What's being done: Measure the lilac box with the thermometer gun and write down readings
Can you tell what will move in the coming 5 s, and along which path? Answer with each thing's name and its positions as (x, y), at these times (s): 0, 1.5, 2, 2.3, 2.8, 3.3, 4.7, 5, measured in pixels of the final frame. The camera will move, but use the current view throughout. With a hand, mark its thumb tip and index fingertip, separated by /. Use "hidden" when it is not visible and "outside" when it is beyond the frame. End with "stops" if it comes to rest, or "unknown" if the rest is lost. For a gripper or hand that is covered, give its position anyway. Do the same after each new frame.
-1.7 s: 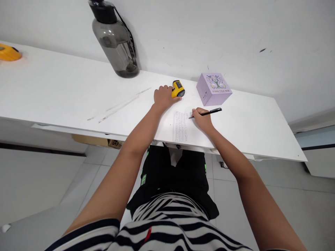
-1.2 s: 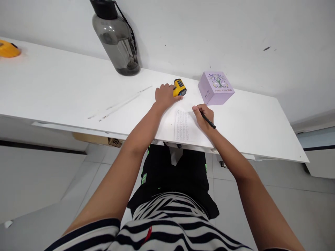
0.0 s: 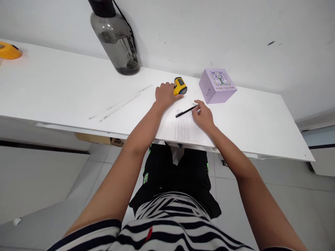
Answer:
yellow infrared thermometer gun: (180, 86) (187, 80) (187, 79) (186, 78) (178, 80) (180, 88) stops
lilac box: (217, 86) (222, 74) (216, 72) (216, 72) (230, 82) (225, 88) stops
left hand: (183, 96)/(175, 87) (193, 85)/(195, 86) (192, 80)/(193, 86) (190, 79)/(192, 86) (186, 90)/(175, 87) (185, 97)/(176, 91) stops
right hand: (193, 110)/(193, 102) (234, 86)/(219, 81) (225, 86)/(214, 82) (224, 86)/(215, 82) (219, 90)/(239, 83) (215, 93)/(234, 87) (177, 144)/(179, 139) (178, 144)/(179, 140)

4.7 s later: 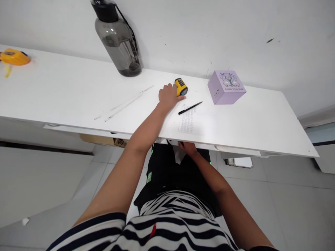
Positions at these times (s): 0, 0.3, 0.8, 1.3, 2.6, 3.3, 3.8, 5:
black pen: (190, 107) (190, 107) (190, 107) (190, 107) (217, 108) (213, 107) stops
left hand: (186, 97)/(177, 89) (186, 97)/(177, 88) (186, 97)/(177, 88) (186, 97)/(177, 88) (190, 101)/(178, 89) (190, 105)/(180, 89) stops
right hand: (180, 143)/(181, 138) (180, 143)/(181, 139) (180, 143)/(181, 138) (180, 147)/(182, 143) (200, 102)/(199, 107) (197, 104)/(197, 112) stops

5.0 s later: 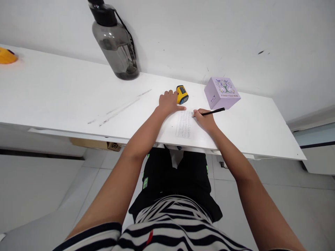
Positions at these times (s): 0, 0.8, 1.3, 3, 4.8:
black pen: (209, 112) (210, 112) (201, 122) (196, 118) (244, 89)
right hand: (194, 111)/(193, 117) (194, 111)/(194, 118) (197, 112)/(195, 111) (179, 146)/(176, 142) (214, 99)/(229, 90)

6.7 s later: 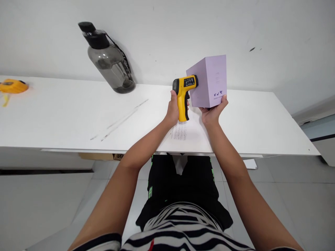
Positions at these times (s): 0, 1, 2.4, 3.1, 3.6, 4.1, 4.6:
yellow infrared thermometer gun: (183, 91) (181, 90) (171, 98) stops
lilac box: (209, 82) (211, 81) (205, 95) stops
black pen: hidden (231, 95) (229, 96) (206, 118) (203, 115) stops
left hand: (171, 87)/(189, 97) (182, 89)/(183, 98) (179, 106)/(168, 100) (183, 105)/(169, 101) (183, 111)/(170, 99) stops
right hand: (224, 95)/(212, 86) (226, 92)/(219, 87) (210, 101)/(216, 90) (191, 111)/(192, 113) (189, 114)/(191, 121) stops

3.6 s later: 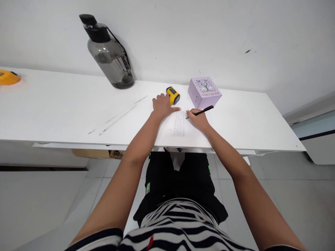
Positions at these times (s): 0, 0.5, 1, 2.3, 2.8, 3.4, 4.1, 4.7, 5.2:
black pen: (201, 112) (201, 112) (202, 111) (188, 119) (188, 119) (188, 119) (188, 119) (218, 90) (216, 85)
right hand: (187, 111)/(189, 118) (188, 111)/(190, 118) (189, 110)/(190, 118) (178, 154)/(178, 152) (177, 149)/(177, 144) (177, 151)/(180, 147) (200, 123)/(195, 118) (209, 97)/(212, 88) (195, 97)/(213, 82)

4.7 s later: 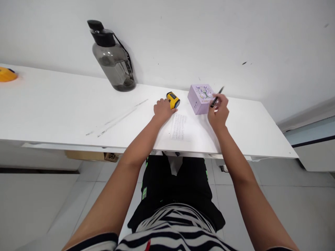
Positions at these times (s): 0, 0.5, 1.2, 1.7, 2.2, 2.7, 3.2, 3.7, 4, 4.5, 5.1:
yellow infrared thermometer gun: (173, 100) (172, 101) (177, 90) (183, 90) (181, 89) (177, 95) (174, 100) stops
lilac box: (202, 98) (200, 97) (212, 85) (208, 85) (206, 85) (200, 96) (197, 99) (201, 99) stops
black pen: (217, 97) (215, 93) hidden hidden hidden (212, 94) (204, 96) (202, 94) stops
left hand: (176, 110)/(168, 104) (176, 110)/(168, 104) (180, 94)/(178, 99) (175, 83)/(189, 95) (172, 83)/(187, 95) (182, 102)/(175, 101) (178, 106)/(169, 104) stops
right hand: (208, 104)/(211, 96) (195, 103)/(212, 90) (224, 94)/(214, 92) (222, 96)/(209, 94) (219, 97)/(205, 95) (198, 105)/(210, 92) (200, 96)/(201, 94) (178, 166)/(179, 161) (176, 154)/(178, 150) (177, 154)/(176, 149) (180, 157)/(179, 151)

